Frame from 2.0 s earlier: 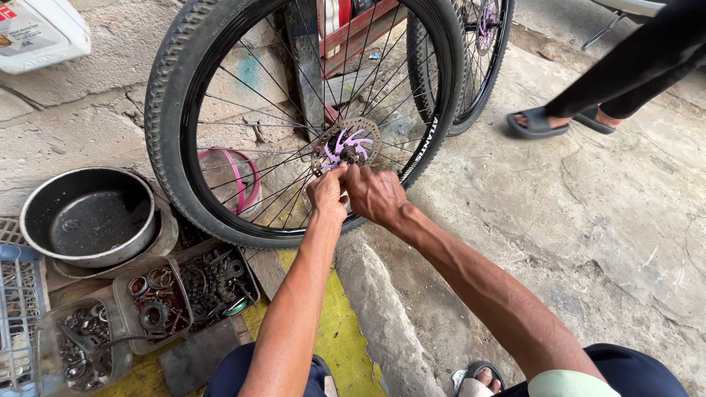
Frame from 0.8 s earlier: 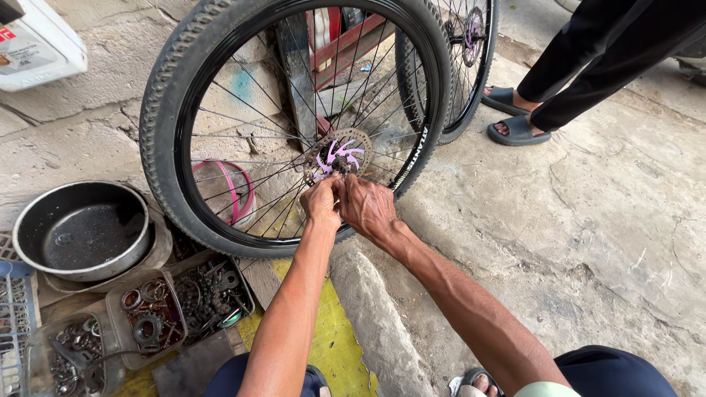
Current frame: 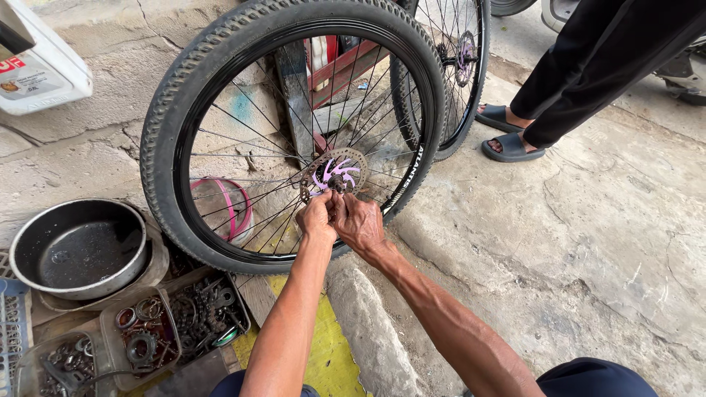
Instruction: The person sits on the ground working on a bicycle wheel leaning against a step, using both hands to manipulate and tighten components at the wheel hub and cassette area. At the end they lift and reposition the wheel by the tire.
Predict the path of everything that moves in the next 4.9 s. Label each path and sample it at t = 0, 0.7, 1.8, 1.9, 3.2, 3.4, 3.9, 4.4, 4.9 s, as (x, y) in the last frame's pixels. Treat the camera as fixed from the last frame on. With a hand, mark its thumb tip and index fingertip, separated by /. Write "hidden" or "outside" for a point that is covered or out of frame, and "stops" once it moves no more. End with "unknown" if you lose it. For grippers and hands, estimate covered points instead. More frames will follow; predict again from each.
left hand: (330, 185)/(330, 186) (336, 198)/(337, 199) (349, 197)/(349, 195) (349, 196)/(349, 194) (344, 193)/(346, 194) (344, 193)/(344, 196) (344, 194)/(345, 196) (352, 199)/(353, 199) (371, 204)/(369, 203)
right hand: (336, 194)/(343, 209) (339, 215)/(350, 230) (358, 212)/(367, 219) (358, 212)/(366, 219) (349, 212)/(358, 207) (349, 209)/(358, 203) (348, 204)/(359, 210) (355, 217)/(366, 219) (378, 219)/(386, 222)

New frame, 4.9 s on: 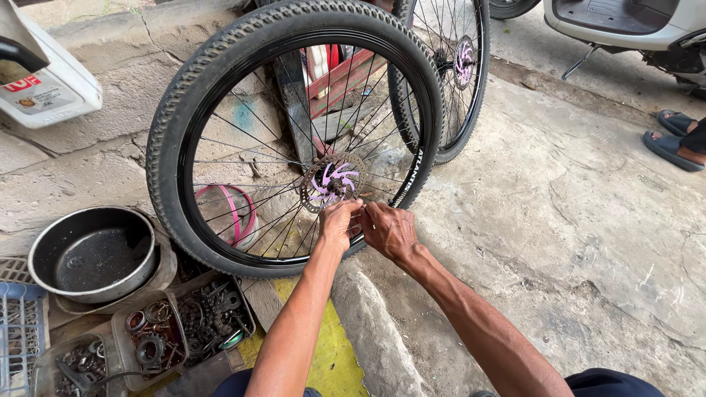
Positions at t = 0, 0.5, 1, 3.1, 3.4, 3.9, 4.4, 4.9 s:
thin metal rod tool: hidden hidden hidden hidden hidden hidden (275, 189) (301, 168)
left hand: (360, 202)/(358, 201) (386, 196)/(385, 195) (358, 173)/(351, 180) (348, 39)/(343, 35) (384, 58)/(381, 54) (346, 129)/(347, 125) (110, 189)/(87, 173) outside
right hand: (364, 216)/(373, 218) (383, 208)/(387, 211) (360, 191)/(360, 192) (377, 83)/(384, 19) (400, 90)/(392, 69) (355, 153)/(354, 142) (283, 167)/(284, 168) (314, 170)/(314, 171)

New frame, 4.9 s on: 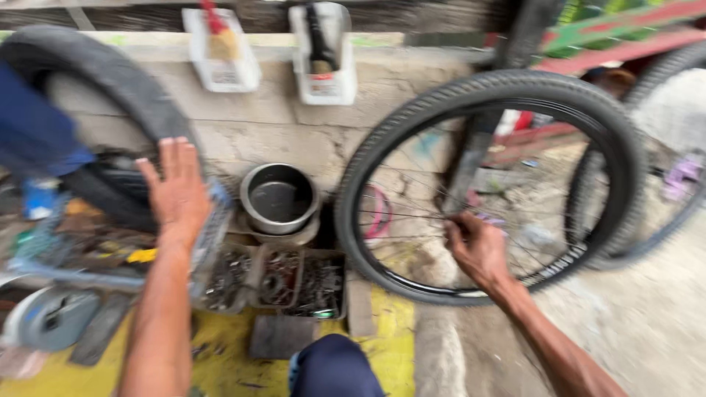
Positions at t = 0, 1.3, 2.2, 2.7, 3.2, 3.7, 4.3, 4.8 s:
black Atlantis bicycle wheel with purple rotor: (488, 190) (488, 190) (488, 190) (488, 190) (488, 190) (488, 190) (521, 159) (525, 171)
thin metal rod tool: (438, 217) (495, 281) (561, 265) (611, 254) (574, 269) (613, 211) hidden hidden
left hand: (194, 186)/(186, 148) (366, 190)/(357, 164) (539, 149)/(531, 110) (613, 251)/(603, 255) (569, 261)/(562, 268) (614, 213)/(604, 222) (558, 31)/(548, 35) (557, 26)/(543, 34)
right hand: (448, 224)/(447, 225) (503, 291)/(502, 289) (571, 277)/(566, 272) (609, 259)/(604, 268) (586, 274)/(593, 267) (624, 217)/(621, 212) (611, 64)/(636, 34) (626, 55)/(643, 61)

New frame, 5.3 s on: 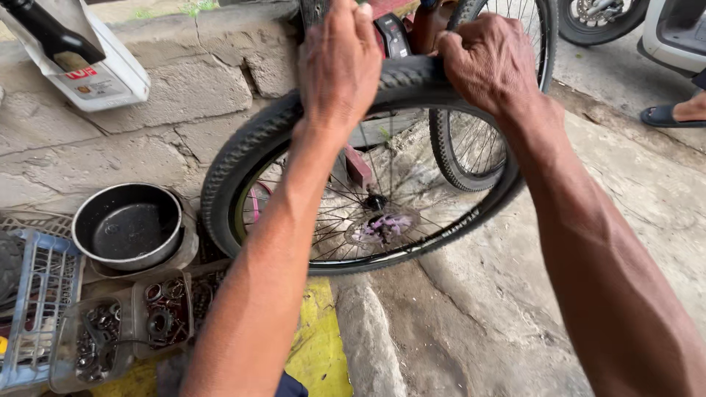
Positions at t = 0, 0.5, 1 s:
black Atlantis bicycle wheel with purple rotor: (366, 176) (390, 176) (422, 175)
left hand: (364, 5)/(360, 15) (421, 23)/(415, 32) (445, 46)/(444, 49)
right hand: (448, 28)/(462, 62) (508, 46)/(503, 79) (562, 51)/(540, 73)

